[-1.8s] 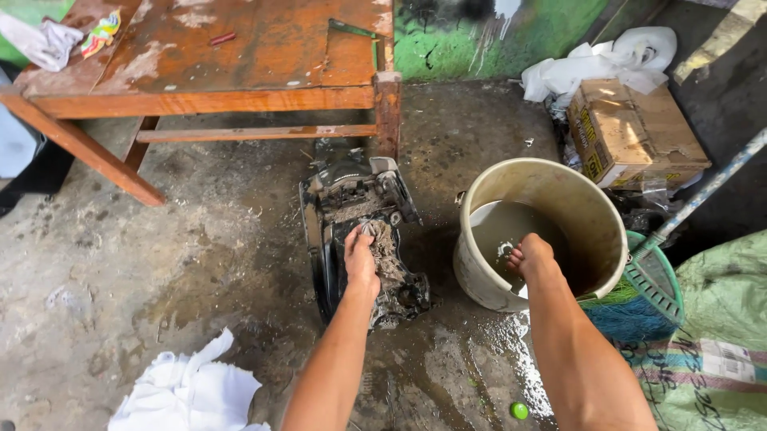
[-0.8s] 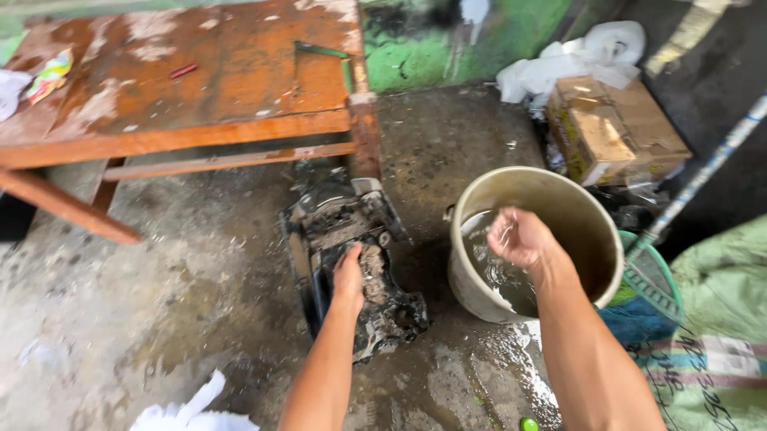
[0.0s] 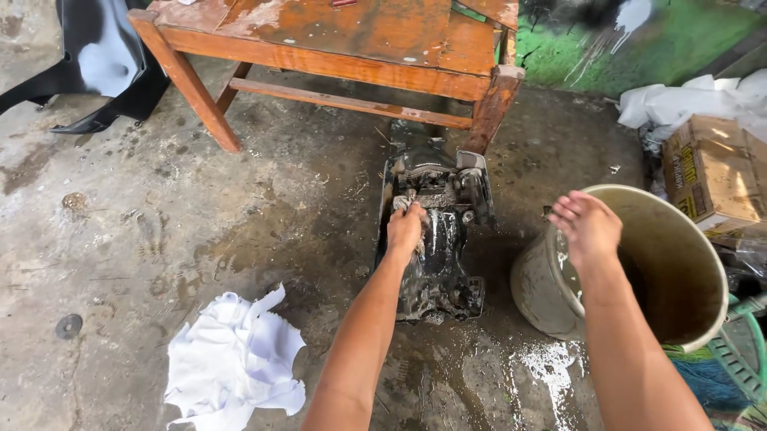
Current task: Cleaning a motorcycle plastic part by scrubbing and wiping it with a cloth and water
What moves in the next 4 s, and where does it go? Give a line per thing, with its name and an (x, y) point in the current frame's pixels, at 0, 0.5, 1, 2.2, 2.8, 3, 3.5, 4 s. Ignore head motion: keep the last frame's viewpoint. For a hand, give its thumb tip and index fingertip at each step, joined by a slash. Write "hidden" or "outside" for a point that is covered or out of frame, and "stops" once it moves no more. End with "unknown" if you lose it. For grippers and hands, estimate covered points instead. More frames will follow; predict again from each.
small dirty grey rag: (409, 208) (437, 231) (446, 227) (448, 230) (445, 228) (442, 226) (425, 228) (437, 230)
left hand: (428, 204)/(423, 216) (429, 219)/(423, 206) (440, 227)/(431, 196) (429, 247)/(440, 209) (434, 245)/(450, 211) (435, 244)/(455, 215) (419, 244)/(428, 217) (438, 255)/(441, 222)
right hand: (582, 200)/(575, 195) (612, 273)/(603, 278) (626, 290)/(618, 293) (608, 214)/(598, 208) (610, 275)/(600, 279) (599, 254)/(581, 252) (476, 189)/(461, 188) (598, 199)/(588, 193)

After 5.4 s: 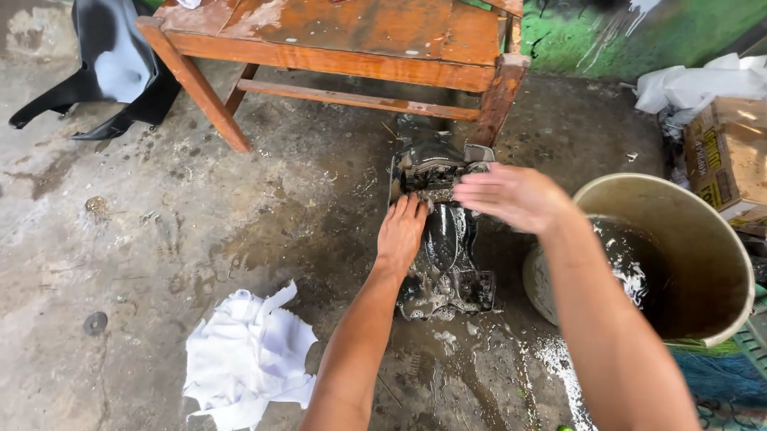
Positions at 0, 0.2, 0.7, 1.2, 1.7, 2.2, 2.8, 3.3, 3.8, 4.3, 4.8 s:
small dirty grey rag: hidden hidden (431, 285) (422, 264) (418, 269) (429, 290) (438, 268) (444, 248) (457, 278) (454, 280) (479, 278)
left hand: (414, 218)/(423, 202) (407, 214)/(410, 193) (422, 297)/(425, 262) (428, 272)/(414, 261) (401, 284)/(408, 266) (399, 279)/(402, 258) (404, 291)/(413, 257) (406, 298)/(413, 259) stops
right hand: (495, 165)/(472, 177) (421, 179)/(413, 179) (465, 218)/(458, 217) (464, 261)/(459, 245) (416, 295)/(409, 285) (445, 299)/(440, 298) (432, 299)/(429, 286) (448, 277)/(440, 251) (452, 305)/(452, 296) (454, 301)/(446, 289) (474, 297)/(476, 289)

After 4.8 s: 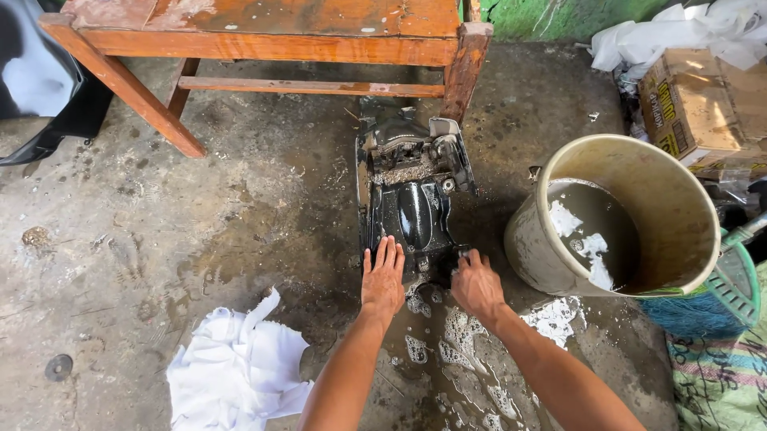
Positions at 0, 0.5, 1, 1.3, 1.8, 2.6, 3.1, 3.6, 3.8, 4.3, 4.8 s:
small dirty grey rag: (463, 259) (464, 254) (474, 254) (462, 250) (472, 248) (462, 240) (462, 244) (457, 257) (458, 269) (458, 243) (450, 269)
right hand: (460, 278)/(461, 269) (459, 268)/(465, 264) (474, 261)/(475, 254) (463, 258)/(466, 247) (471, 247)/(478, 247) (461, 257)/(458, 243) (462, 263)/(458, 247) (451, 266)/(457, 269) (454, 272)/(460, 272) (463, 270)/(462, 247) (452, 277)/(458, 275)

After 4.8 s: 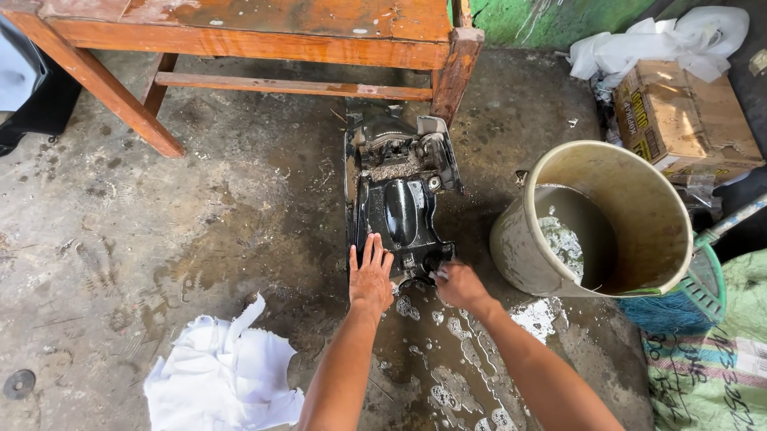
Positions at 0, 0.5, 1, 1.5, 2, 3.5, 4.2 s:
black plastic motorcycle part: (397, 186) (396, 187) (397, 186) (403, 203) stops
small dirty grey rag: (440, 274) (430, 282) (423, 270) (418, 296) (430, 214) (428, 222) (435, 212)
left hand: (387, 284)/(383, 255) (387, 284)/(382, 255) (387, 284)/(382, 254) (391, 289)/(385, 263) (394, 292)/(388, 256) (393, 298)/(387, 254) (394, 298)/(388, 254)
right hand: (442, 282)/(447, 279) (434, 297)/(435, 284) (427, 292)/(425, 272) (421, 302)/(423, 290) (437, 230)/(433, 213) (434, 242)/(428, 228) (434, 232)/(440, 211)

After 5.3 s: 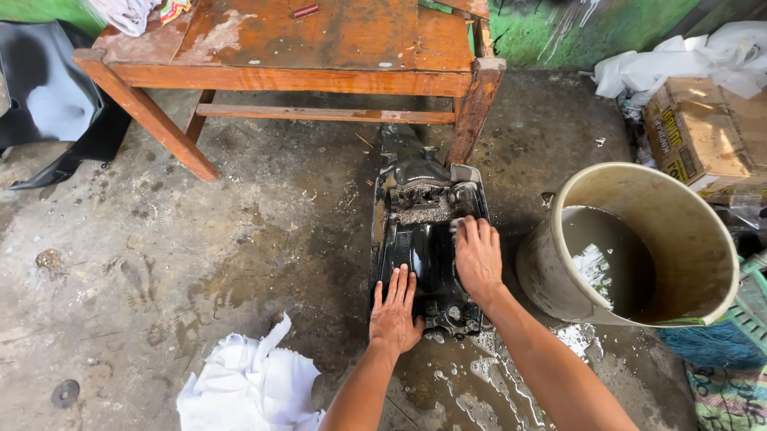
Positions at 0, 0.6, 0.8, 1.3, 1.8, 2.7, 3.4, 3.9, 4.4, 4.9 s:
small dirty grey rag: (459, 226) (460, 226) (458, 226) (441, 243) (458, 223) (468, 225) (460, 226) (460, 225) (459, 226) (455, 249)
right hand: (466, 238)/(461, 229) (466, 239)/(460, 228) (459, 239)/(460, 231) (454, 256)/(440, 241) (461, 240)/(463, 230) (470, 243)/(471, 225) (467, 244)/(466, 224) (473, 244)/(462, 228) (466, 238)/(455, 226) (466, 269)/(463, 258)

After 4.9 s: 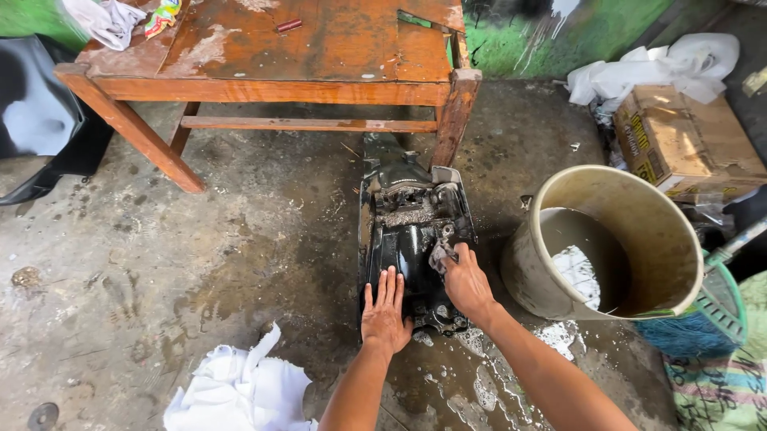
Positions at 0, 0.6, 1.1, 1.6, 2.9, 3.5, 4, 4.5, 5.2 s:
small dirty grey rag: (440, 254) (435, 226) (427, 230) (428, 243) (427, 245) (434, 260) (446, 249) stops
left hand: (409, 318)/(396, 275) (407, 317)/(396, 275) (408, 315)/(395, 274) (410, 318)/(397, 277) (373, 248)/(372, 205) (389, 251)/(377, 208) (384, 251)/(383, 211) (383, 252)/(383, 216) (385, 254)/(383, 220)
right hand: (451, 273)/(448, 262) (437, 229)/(448, 217) (437, 235)/(429, 210) (436, 226)/(432, 219) (443, 255)/(433, 228) (441, 274)/(452, 246) (466, 243)/(459, 228) (470, 257)/(466, 242) (481, 249)/(471, 233)

